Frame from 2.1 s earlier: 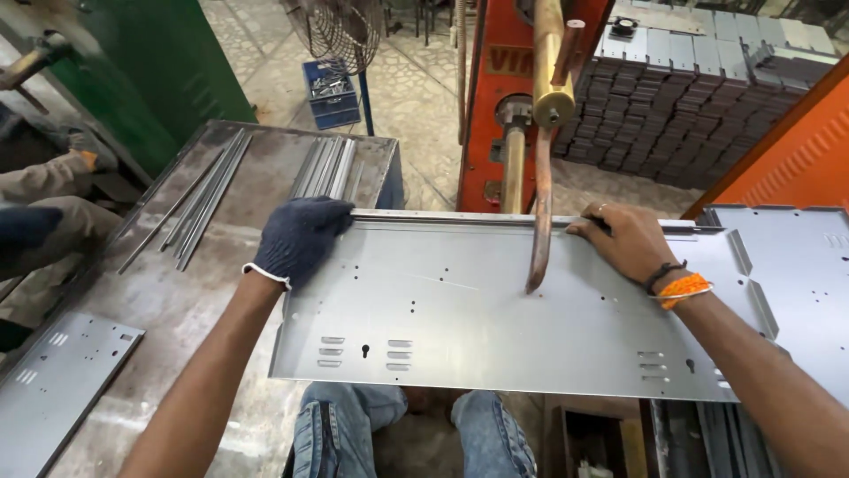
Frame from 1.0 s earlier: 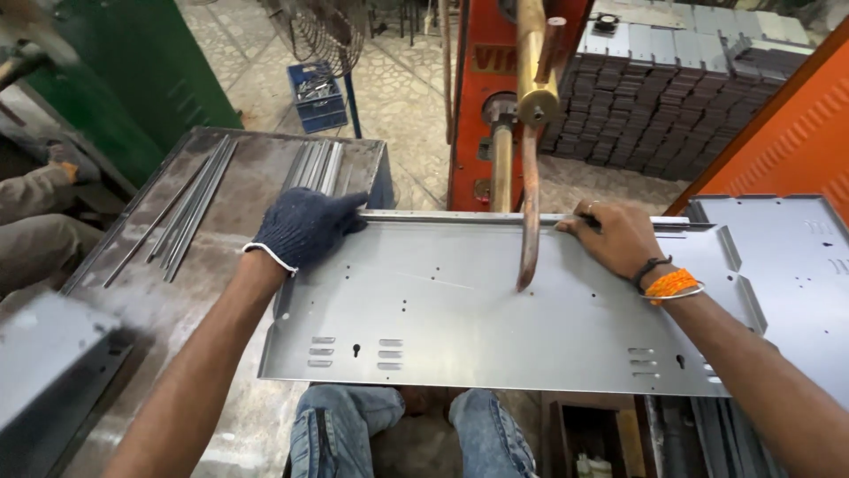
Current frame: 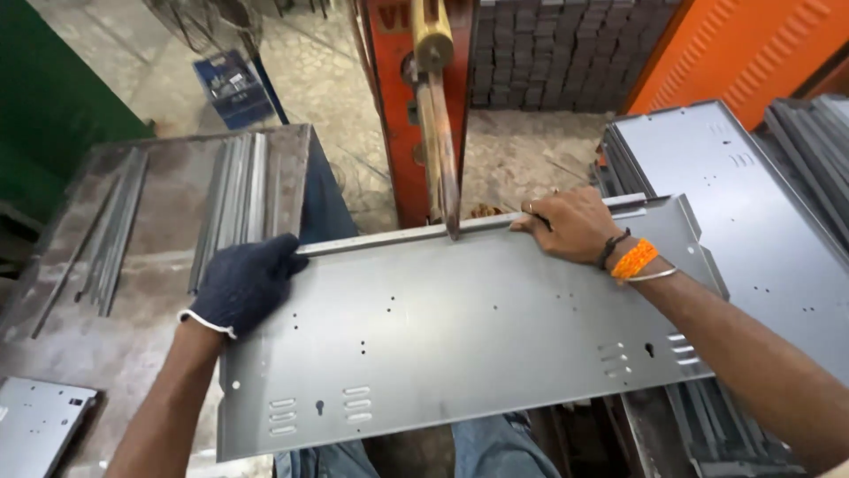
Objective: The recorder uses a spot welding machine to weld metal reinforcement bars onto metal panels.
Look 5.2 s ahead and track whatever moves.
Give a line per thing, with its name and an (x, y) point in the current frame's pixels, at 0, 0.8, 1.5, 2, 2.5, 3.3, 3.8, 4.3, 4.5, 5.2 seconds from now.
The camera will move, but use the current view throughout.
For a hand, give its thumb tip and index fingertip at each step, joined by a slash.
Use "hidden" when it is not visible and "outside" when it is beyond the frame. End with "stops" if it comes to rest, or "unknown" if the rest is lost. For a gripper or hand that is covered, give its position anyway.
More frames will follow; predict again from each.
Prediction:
grey sheet metal panel: (464, 323) (566, 314) (632, 306) (615, 314) (406, 350) (365, 351) (292, 394) (294, 364) (303, 385) outside
long square metal guide bar: (471, 226) (542, 219) (592, 207) (591, 209) (410, 230) (343, 246) (298, 258) (291, 262) (281, 267) (422, 413)
thin metal reinforcement bar: (480, 231) (552, 225) (603, 214) (598, 216) (414, 237) (336, 254) (291, 268) (287, 271) (279, 277) (417, 422)
left hand: (302, 264)/(297, 253) (378, 245)/(369, 241) (400, 188)/(404, 157) (406, 207)/(415, 168) (244, 269)/(243, 260) (415, 248)/(406, 243) (343, 263)/(328, 264) (329, 262)/(314, 264) (334, 274)/(318, 274) (462, 421)/(444, 416)
right hand: (515, 223)/(534, 219) (592, 222)/(616, 221) (642, 208)/(672, 205) (637, 213)/(672, 212) (513, 226)/(527, 217) (474, 233)/(487, 228) (489, 230)/(489, 223) (488, 230)/(486, 229) (492, 222)/(486, 220) (570, 416)/(572, 385)

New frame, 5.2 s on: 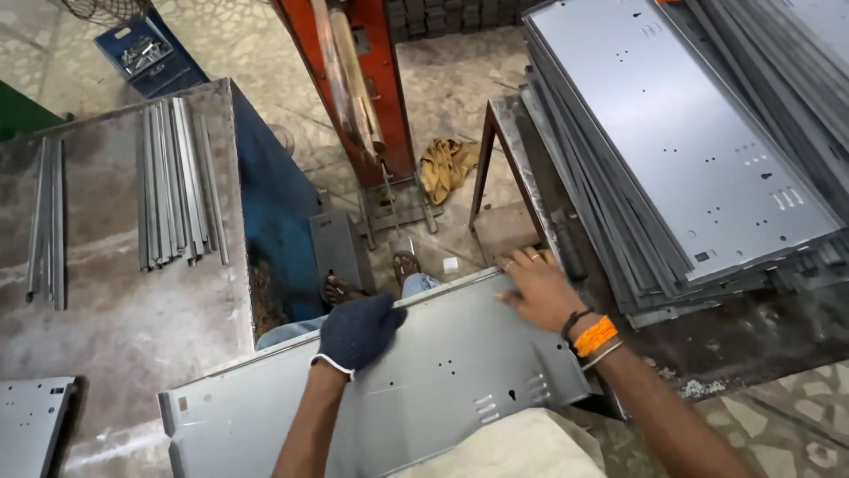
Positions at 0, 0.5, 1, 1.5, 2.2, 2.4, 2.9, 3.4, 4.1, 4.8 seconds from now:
grey sheet metal panel: (378, 385) (367, 416) (314, 411) (155, 444) (142, 336) stops
grey sheet metal panel: (677, 133) (677, 133) (677, 133) (677, 133) (677, 133) (677, 133) (677, 133) (638, 132) (653, 129) (641, 132)
long square metal guide bar: (365, 316) (359, 326) (468, 281) (390, 284) (494, 267) (636, 211) (680, 166) (768, 137) (798, 108) (783, 120)
thin metal reinforcement bar: (361, 324) (355, 334) (300, 352) (72, 458) hidden hidden hidden hidden hidden hidden
left hand: (401, 314)/(387, 315) (397, 327)/(378, 324) (334, 337)/(330, 326) (74, 444)/(62, 443) (450, 255)/(472, 251) (511, 242)/(525, 238) (580, 242)/(585, 237) (673, 260)/(702, 210) (672, 274)/(691, 205) (650, 264)/(685, 215)
right hand: (499, 291)/(499, 266) (465, 289)/(460, 264) (519, 274)/(512, 258) (459, 301)/(464, 290) (513, 291)/(528, 279) (608, 214)/(625, 215) (659, 169)/(678, 173) (763, 128)/(774, 122) (783, 111)/(788, 108) (773, 120)/(777, 121)

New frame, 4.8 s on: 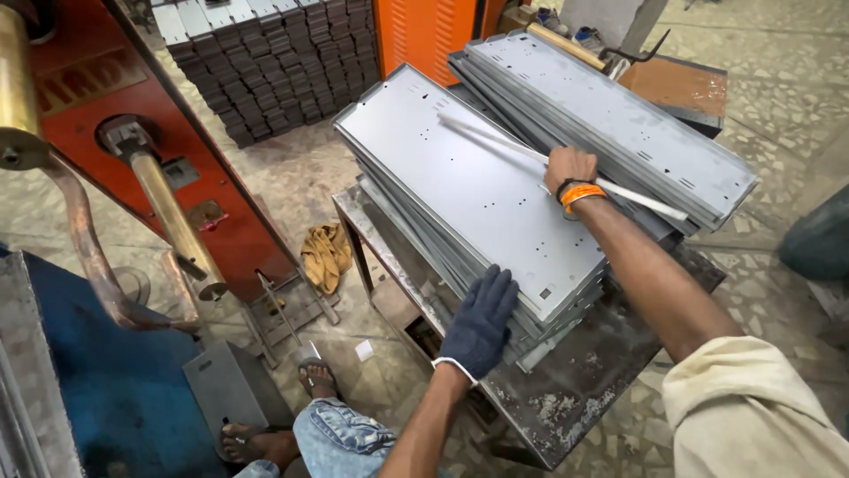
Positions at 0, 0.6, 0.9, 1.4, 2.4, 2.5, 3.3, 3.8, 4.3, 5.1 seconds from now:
grey sheet metal panel: (471, 193) (501, 167) (499, 177) (496, 272) (324, 321) (316, 321) (211, 359) (229, 325) (231, 329) (250, 312)
grey sheet metal panel: hidden (469, 262) (256, 224) stops
long square metal guide bar: (560, 166) (583, 135) (571, 137) (570, 236) (374, 222) (373, 223) (339, 257) (169, 285) (147, 249) (199, 245)
thin metal reinforcement bar: (0, 405) (0, 405) (0, 405) (0, 405) (0, 405) (0, 405) (0, 405) hidden hidden outside
left hand: (504, 331)/(511, 281) (462, 334)/(468, 326) (492, 308)/(497, 299) (408, 302)/(410, 275) (220, 433)/(202, 390) (215, 437)/(196, 392) outside/(12, 442) outside outside outside
right hand: (553, 168)/(557, 167) (575, 141)/(575, 146) (572, 145)/(577, 140) (546, 257)/(549, 258) (381, 301)/(383, 300) (381, 304)/(384, 299) (381, 276)/(382, 274) (169, 291)/(186, 271) (171, 234)/(197, 225) (233, 250)/(245, 239)

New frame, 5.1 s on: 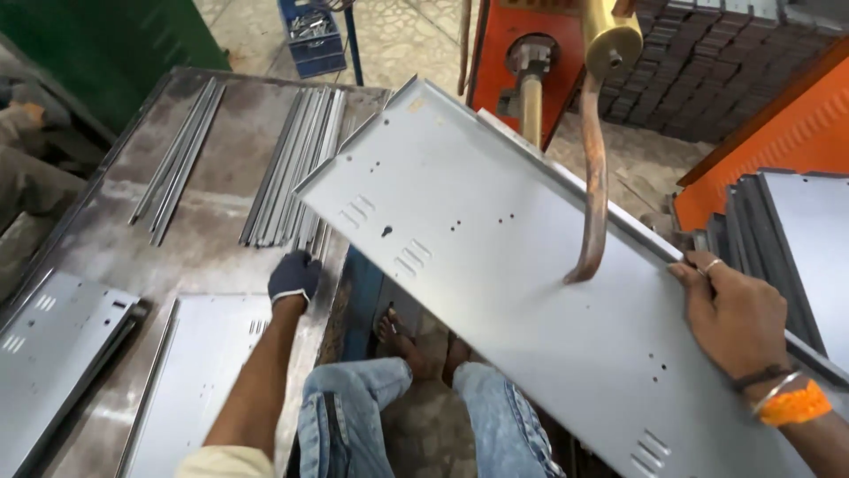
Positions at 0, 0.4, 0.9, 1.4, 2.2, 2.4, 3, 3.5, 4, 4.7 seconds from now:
grey sheet metal panel: (557, 292) (550, 278) (542, 295) (549, 306) (576, 311) (565, 307) (567, 309) (565, 307) (554, 302) (569, 388)
long square metal guide bar: (637, 232) (635, 226) (607, 211) (596, 203) (625, 207) (606, 207) (596, 205) (598, 205) (591, 202) (609, 276)
thin metal reinforcement bar: (322, 226) (332, 241) (281, 264) (351, 289) (636, 223) (615, 222) (610, 221) (603, 220) (615, 215) (630, 292)
left hand: (318, 261)/(310, 260) (326, 279)/(316, 286) (240, 357)/(253, 346) (136, 318)/(150, 298) (424, 202)/(410, 196) (384, 196)/(392, 182) (376, 182)/(384, 164) (387, 189)/(387, 166) (379, 207)/(387, 188) (385, 275)/(392, 258)
right hand: (677, 267)/(687, 262) (677, 260)/(684, 251) (657, 225)/(653, 218) (638, 210)/(636, 201) (651, 214)/(649, 203) (646, 213)/(643, 201) (618, 213)/(630, 199) (616, 212)/(629, 200) (648, 210)/(666, 213) (664, 297)/(684, 305)

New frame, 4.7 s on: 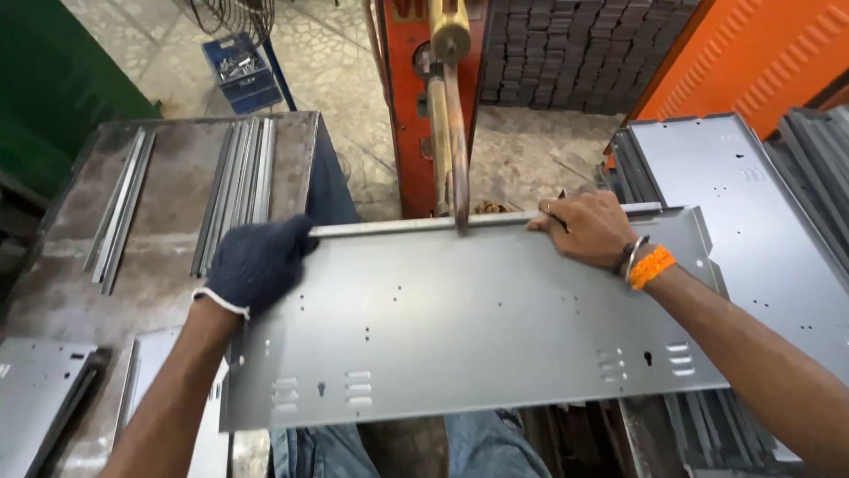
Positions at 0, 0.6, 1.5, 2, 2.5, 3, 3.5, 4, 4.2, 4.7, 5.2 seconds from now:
grey sheet metal panel: (471, 316) (552, 322) (633, 320) (577, 327) (446, 333) (393, 327) (346, 342) (291, 355) (292, 353) (325, 408) outside
long square metal guide bar: (484, 219) (550, 223) (615, 220) (571, 220) (437, 230) (372, 231) (335, 232) (297, 243) (291, 244) (302, 274) (402, 397)
thin metal reinforcement bar: (491, 224) (560, 230) (621, 227) (577, 228) (436, 237) (367, 238) (330, 240) (293, 251) (286, 252) (299, 282) (397, 406)
left hand: (302, 255)/(306, 240) (380, 240)/(375, 236) (428, 202)/(419, 157) (419, 229)/(409, 198) (284, 250)/(274, 219) (440, 244)/(426, 239) (392, 237)/(375, 239) (353, 249)/(337, 250) (347, 252)/(325, 257) (359, 276)/(345, 274) (454, 414)/(433, 396)
right hand: (533, 229)/(553, 233) (602, 226)/(621, 228) (661, 221)/(688, 212) (609, 224)/(644, 226) (529, 224)/(542, 225) (507, 237)/(519, 242) (494, 223)/(498, 213) (493, 234)/(489, 229) (499, 234)/(492, 229) (500, 245)/(498, 242) (515, 410)/(515, 377)

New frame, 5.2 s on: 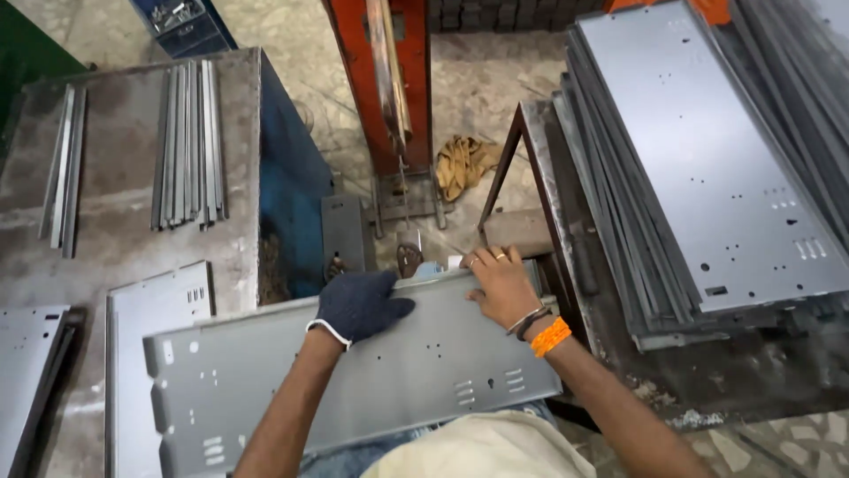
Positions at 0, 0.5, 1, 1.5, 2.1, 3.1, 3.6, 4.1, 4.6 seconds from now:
grey sheet metal panel: (358, 372) (348, 389) (134, 431) (145, 297) stops
grey sheet metal panel: (710, 153) (710, 153) (710, 153) (710, 153) (710, 153) (558, 194) (426, 199) (384, 171) (416, 173)
long square metal guide bar: (358, 296) (359, 296) (452, 259) (377, 294) (688, 228) (651, 140) (486, 114) (507, 96) (390, 60)
thin metal reinforcement bar: (354, 304) (353, 305) (109, 433) hidden hidden hidden hidden hidden hidden
left hand: (408, 304)/(388, 293) (393, 306)/(383, 292) (133, 375)/(138, 363) (229, 332)/(230, 307) (571, 281)/(581, 268) (508, 232)/(512, 212) (368, 262)/(370, 248) (260, 186)/(227, 120) (240, 109)/(239, 100)
right hand: (466, 297)/(464, 267) (441, 295)/(442, 268) (511, 286)/(523, 281) (426, 311)/(438, 302) (659, 238)/(685, 232) (653, 190)/(654, 202) (498, 177)/(493, 183) (510, 100)/(524, 91) (408, 66)/(431, 31)

